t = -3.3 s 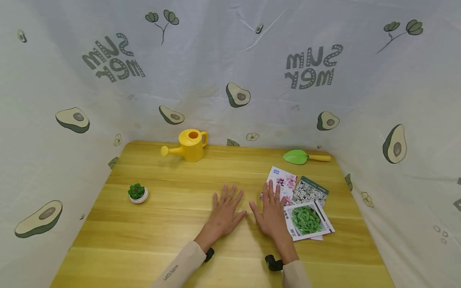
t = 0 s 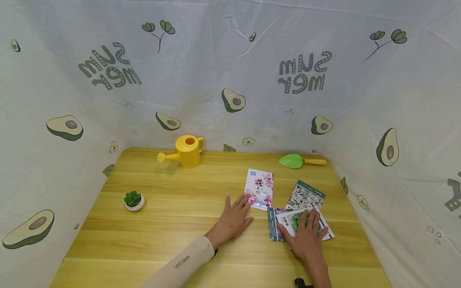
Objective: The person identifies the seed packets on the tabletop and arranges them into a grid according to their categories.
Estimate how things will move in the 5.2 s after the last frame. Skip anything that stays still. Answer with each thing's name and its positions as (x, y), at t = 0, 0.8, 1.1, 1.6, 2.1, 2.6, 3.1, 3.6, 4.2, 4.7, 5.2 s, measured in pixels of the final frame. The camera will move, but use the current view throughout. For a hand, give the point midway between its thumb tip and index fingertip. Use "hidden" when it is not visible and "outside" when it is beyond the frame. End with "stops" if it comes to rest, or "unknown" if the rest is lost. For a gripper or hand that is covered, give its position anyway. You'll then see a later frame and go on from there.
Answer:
white seed packet with pink blossoms: (259, 189) (255, 191) (253, 192) (247, 194) (243, 196) (237, 199) (235, 201) (232, 203) (226, 207) (223, 209) (220, 212)
left hand: (261, 211) (259, 213) (256, 213) (253, 214) (250, 213) (249, 215) (248, 214) (245, 215) (241, 220) (238, 223) (234, 227)

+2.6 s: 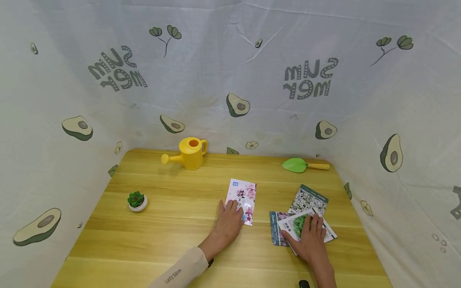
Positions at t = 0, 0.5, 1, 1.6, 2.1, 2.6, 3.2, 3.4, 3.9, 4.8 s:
white seed packet with pink blossoms: (240, 202) (237, 204) (234, 205) (228, 210) (226, 211) (223, 214) (217, 220) (216, 220) (214, 223) (213, 226)
left hand: (251, 218) (250, 217) (247, 217) (243, 223) (240, 226) (236, 230) (231, 234) (229, 235) (227, 238) (227, 241)

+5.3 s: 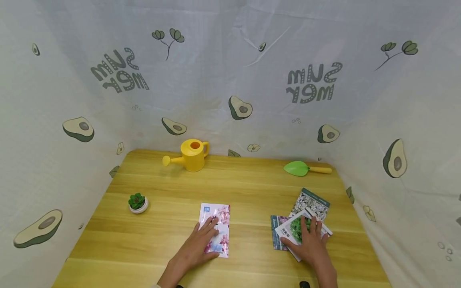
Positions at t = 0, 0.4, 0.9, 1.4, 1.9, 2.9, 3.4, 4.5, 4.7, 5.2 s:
seed packet with green leaves: (303, 231) (298, 231) (294, 230) (288, 226) (284, 224) (275, 220) (270, 218) (260, 216) (260, 216) (256, 220)
right hand: (303, 229) (298, 227) (293, 225) (287, 223) (282, 221) (273, 217) (270, 216) (260, 217) (259, 218) unknown

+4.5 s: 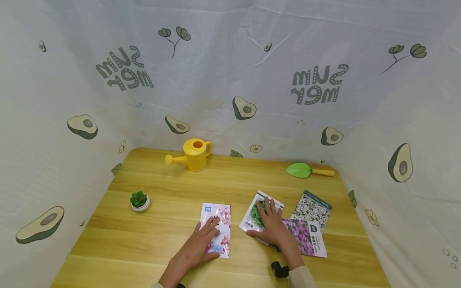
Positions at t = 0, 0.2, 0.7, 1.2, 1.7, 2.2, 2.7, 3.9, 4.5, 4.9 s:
seed packet with green leaves: (262, 218) (262, 217) (258, 221) (255, 225) (251, 229) (251, 231) (253, 234) (253, 237) stops

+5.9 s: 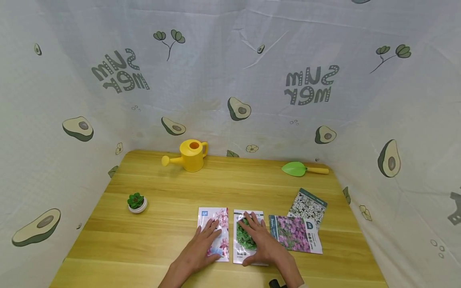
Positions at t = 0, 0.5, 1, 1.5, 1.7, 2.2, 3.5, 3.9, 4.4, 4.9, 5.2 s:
seed packet with purple flowers: (295, 234) (295, 234) (295, 234) (295, 234) (295, 234) (298, 236) (297, 228) (295, 224) (290, 216) (284, 207) (282, 204)
seed packet with white flowers: (307, 209) (307, 209) (307, 209) (307, 209) (308, 210) (313, 213) (328, 223) stops
left hand: (228, 246) (237, 245) (266, 250) (291, 253) (296, 257) (301, 259) (297, 242) (294, 237) (291, 228) (283, 221) (282, 217)
right hand: (249, 244) (257, 232) (287, 220) (302, 214) (304, 215) (310, 218) (325, 226) stops

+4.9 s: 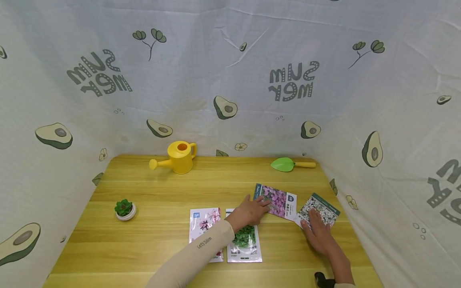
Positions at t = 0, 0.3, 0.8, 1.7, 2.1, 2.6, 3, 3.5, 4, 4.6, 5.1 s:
seed packet with purple flowers: (275, 202) (273, 200) (270, 195) (256, 188) (249, 185) (241, 185) (238, 185) (234, 184) (231, 183) (225, 183) (222, 183)
seed packet with white flowers: (317, 215) (317, 215) (317, 215) (317, 214) (316, 214) (312, 213) (308, 211) (302, 208) (297, 206) (292, 204) (286, 201)
left hand: (275, 216) (273, 213) (270, 208) (258, 203) (252, 199) (246, 199) (243, 200) (240, 200) (237, 198) (236, 197) (230, 198)

